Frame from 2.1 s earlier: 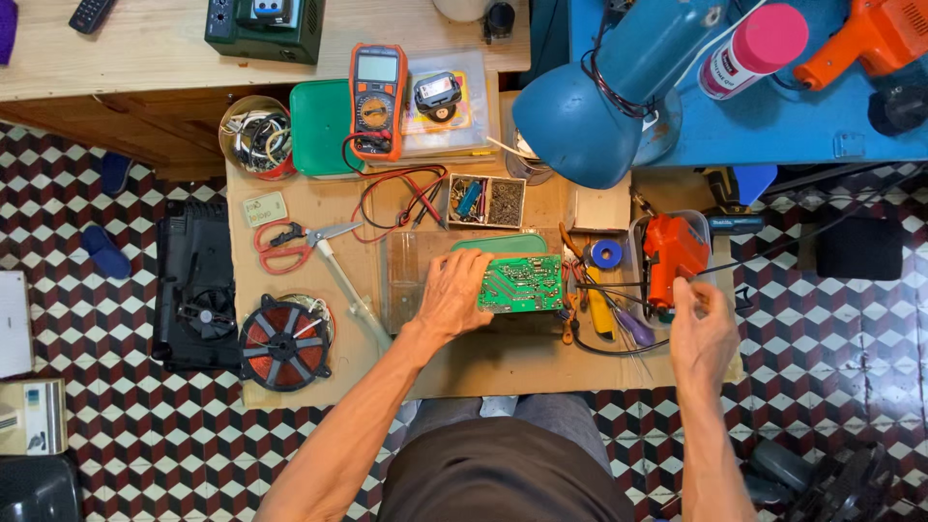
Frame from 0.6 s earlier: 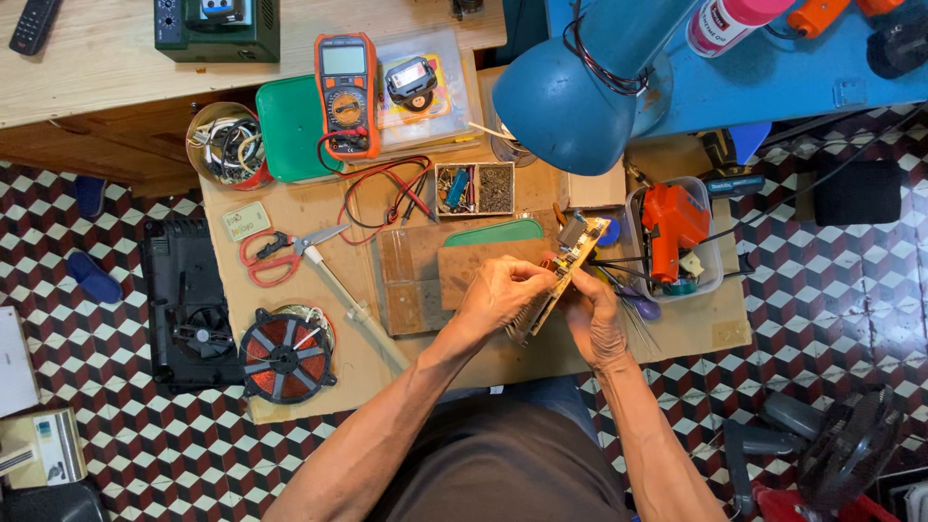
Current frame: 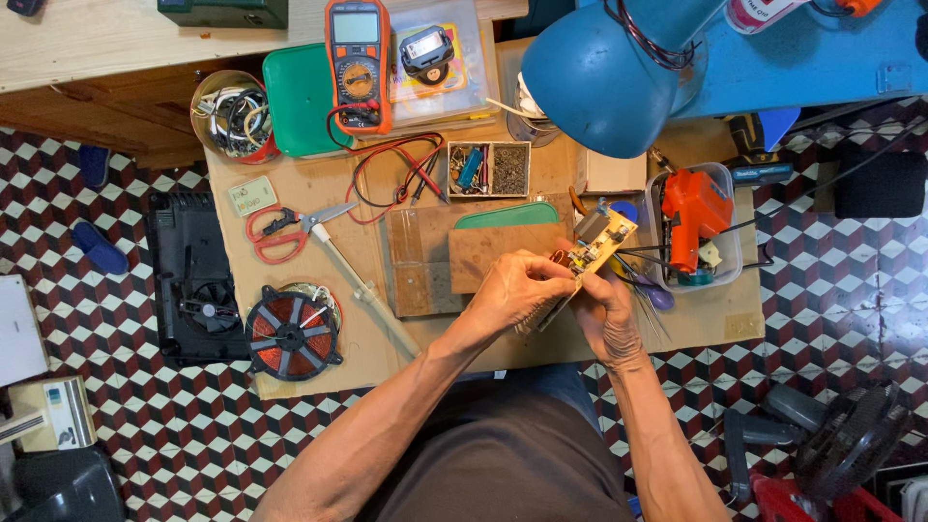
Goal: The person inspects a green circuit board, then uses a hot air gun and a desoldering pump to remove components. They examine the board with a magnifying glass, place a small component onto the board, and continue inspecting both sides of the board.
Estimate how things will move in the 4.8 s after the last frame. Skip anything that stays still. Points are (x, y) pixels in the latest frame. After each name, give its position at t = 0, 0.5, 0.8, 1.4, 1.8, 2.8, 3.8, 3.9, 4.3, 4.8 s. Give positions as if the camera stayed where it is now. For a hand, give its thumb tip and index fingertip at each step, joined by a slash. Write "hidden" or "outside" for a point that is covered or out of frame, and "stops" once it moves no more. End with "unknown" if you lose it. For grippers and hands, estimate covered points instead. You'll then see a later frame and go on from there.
green circuit board: (580, 265) (588, 269) (587, 266) (588, 266) (585, 267) (562, 259) (574, 242) (573, 244) (564, 250) (554, 245)
left hand: (570, 284)/(569, 282) (574, 286)/(572, 283) (572, 282)/(572, 282) (570, 281)/(569, 283) (570, 279)/(570, 279) (527, 259)/(534, 252) (540, 237)/(545, 233) (539, 234)/(544, 233) (532, 232)/(542, 231) (521, 225)/(535, 224)
right hand: (590, 276)/(568, 245) (594, 282)/(579, 239) (595, 280)/(573, 242) (590, 281)/(569, 246) (591, 280)/(572, 247) (573, 259)/(584, 223) (584, 234)/(584, 210) (580, 235)/(574, 220) (570, 229)/(563, 221) (563, 220)/(556, 212)

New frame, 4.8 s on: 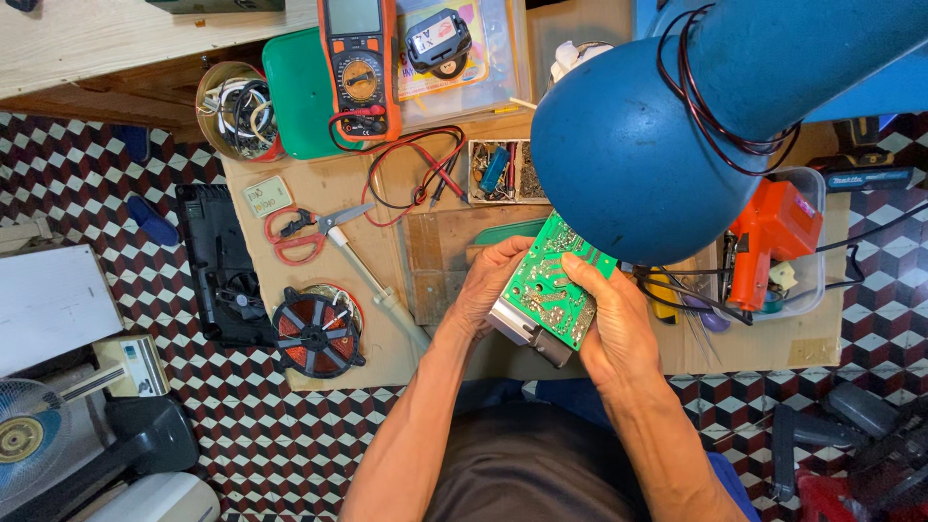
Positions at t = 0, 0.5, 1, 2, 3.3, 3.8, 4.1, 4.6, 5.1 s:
left hand: (528, 251)/(545, 248) (532, 253)/(546, 248) (532, 253)/(543, 248) (534, 270)/(545, 277) (534, 273)/(558, 272) (534, 274)/(557, 274) (534, 266)/(556, 263) (538, 242)/(556, 234) (545, 234)/(557, 226)
right hand: (571, 262)/(566, 246) (574, 267)/(572, 244) (576, 266)/(573, 242) (573, 285)/(574, 258) (575, 294)/(580, 267) (574, 292)/(578, 263) (576, 283)/(574, 256) (589, 250)/(576, 239) (595, 243)/(584, 227)

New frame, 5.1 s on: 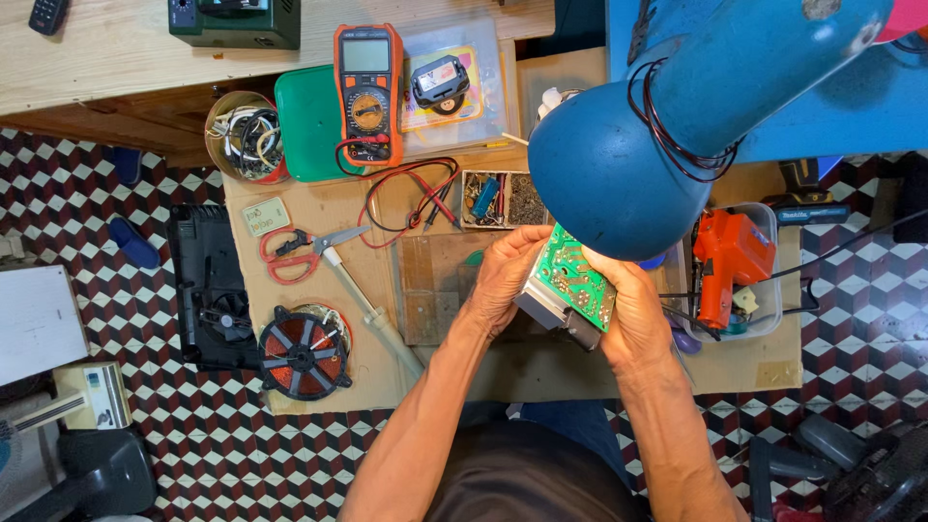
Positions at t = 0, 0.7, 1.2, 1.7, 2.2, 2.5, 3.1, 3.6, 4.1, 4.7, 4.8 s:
green circuit board: (574, 278) (584, 273) (574, 275) (572, 280) (593, 276) (595, 278) (592, 279) (593, 277) (592, 277) (562, 278) (548, 279)
left hand: (546, 241)/(557, 235) (549, 241)/(562, 235) (543, 241)/(557, 237) (544, 247)/(558, 248) (549, 271)/(572, 268) (553, 271)/(573, 267) (556, 271)/(568, 267) (561, 270)/(563, 271) (560, 269)/(566, 267) (533, 273)/(531, 267) (522, 271)/(521, 270)
right hand: (594, 249)/(582, 235) (595, 246)/(584, 233) (588, 251)/(578, 234) (585, 265)/(583, 238) (590, 278)/(595, 258) (591, 280)/(597, 260) (590, 278)/(596, 258) (589, 277)/(596, 258) (588, 277)/(596, 258) (554, 287)/(559, 263) (541, 294)/(543, 270)

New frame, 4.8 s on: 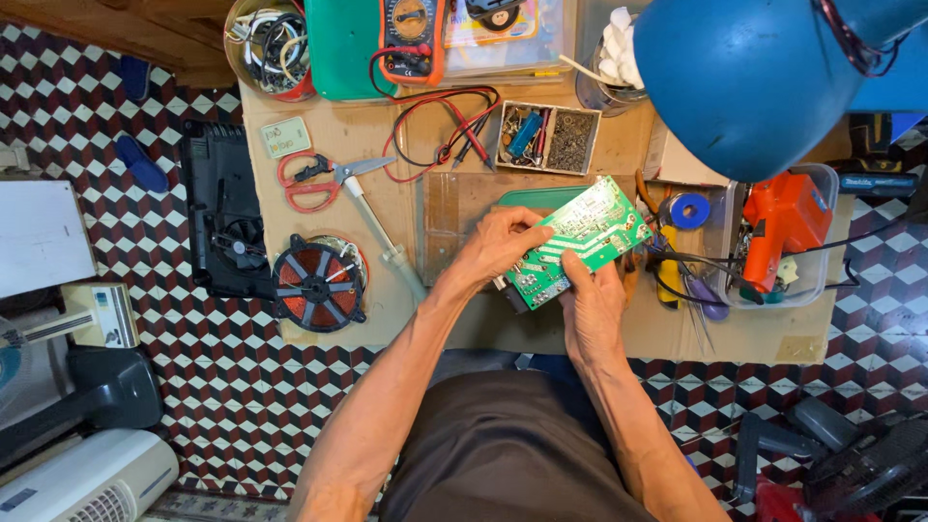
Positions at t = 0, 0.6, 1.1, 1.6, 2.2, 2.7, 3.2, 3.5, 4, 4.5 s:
green circuit board: (574, 242) (549, 247) (534, 252) (518, 239) stops
orange soldering gun: (784, 218) (784, 218) (784, 218) (742, 202) (877, 270) (632, 147) (600, 125) (601, 128) (626, 134) (752, 213)
long beige desoldering pump: (392, 252) (392, 252) (392, 252) (392, 252) (392, 252) (388, 248) (385, 252) (355, 284) (314, 301) (360, 307)
left hand: (547, 232)/(544, 232) (539, 228)/(533, 216) (512, 227)/(501, 202) (381, 313)/(397, 307) (388, 296)/(385, 294) (408, 254)/(378, 251) (406, 267)/(375, 259) (387, 296)/(381, 287) (356, 288)/(347, 258) (402, 299)/(388, 252)
right hand: (569, 254)/(571, 232) (543, 272)/(542, 263) (619, 305)/(618, 292) (736, 227)/(735, 234) (780, 288)/(794, 261) (627, 192)/(602, 180) (586, 167)/(601, 170) (587, 168)/(608, 177) (605, 176)/(622, 165) (674, 241)/(677, 210)

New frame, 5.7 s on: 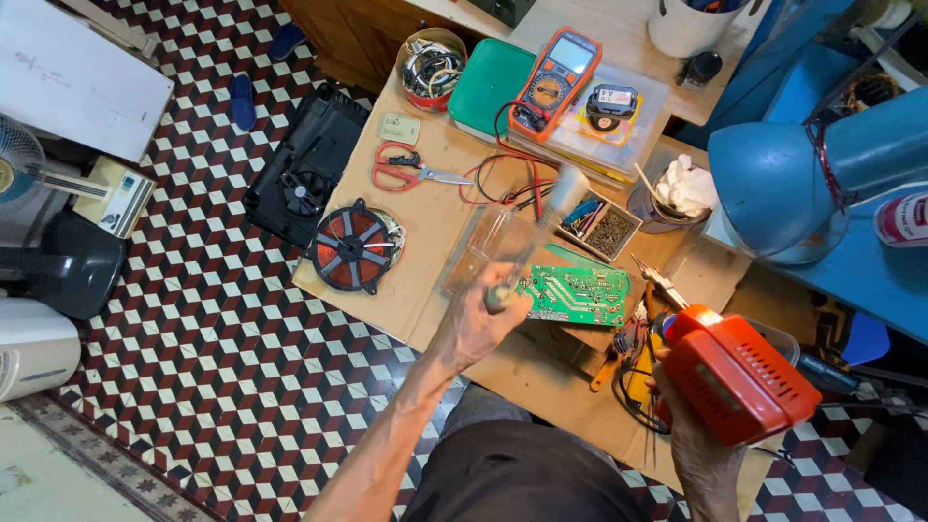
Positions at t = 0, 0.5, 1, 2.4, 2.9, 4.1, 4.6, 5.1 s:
orange soldering gun: (732, 377) (679, 364) (704, 427) (665, 373) (666, 365) (652, 353) stops
long beige desoldering pump: (528, 246) (516, 413) (540, 446) (389, 263) (413, 260) (423, 266) stops
left hand: (521, 304)/(519, 280) (522, 424)/(543, 395) (570, 469)/(587, 436) (398, 241)/(418, 245) (412, 240)/(443, 244) (444, 237)/(452, 256) (448, 241)/(456, 260) (451, 244)/(458, 264)
right hand: (658, 375)/(674, 360) (620, 387)/(612, 371) (625, 426)/(614, 410) (612, 386)/(621, 382) (614, 376)/(624, 368) (602, 369)/(614, 361) (602, 370)/(612, 365) (601, 368)/(609, 369)

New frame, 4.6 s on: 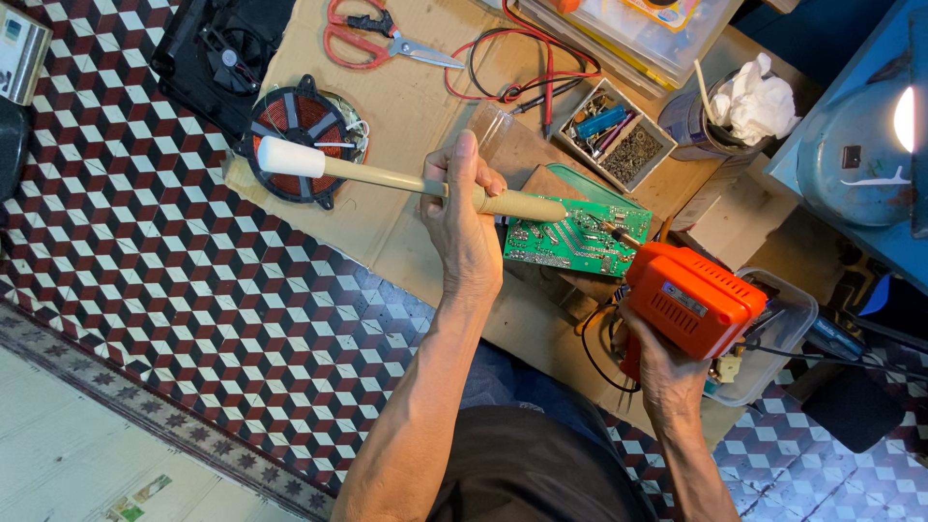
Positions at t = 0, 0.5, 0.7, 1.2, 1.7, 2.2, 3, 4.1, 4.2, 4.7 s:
long beige desoldering pump: (422, 186) (425, 189) (425, 189) (425, 192) (422, 192) (419, 191) (419, 190) (418, 199) (418, 201) (410, 201)
left hand: (459, 144)/(467, 171) (462, 148)/(469, 176) (461, 148)/(468, 176) (459, 150)/(466, 178) (457, 149)/(464, 176) (449, 148)/(459, 174) (448, 147)/(459, 172) (446, 151)/(454, 177) (447, 152)/(455, 178) (429, 150)/(440, 182)

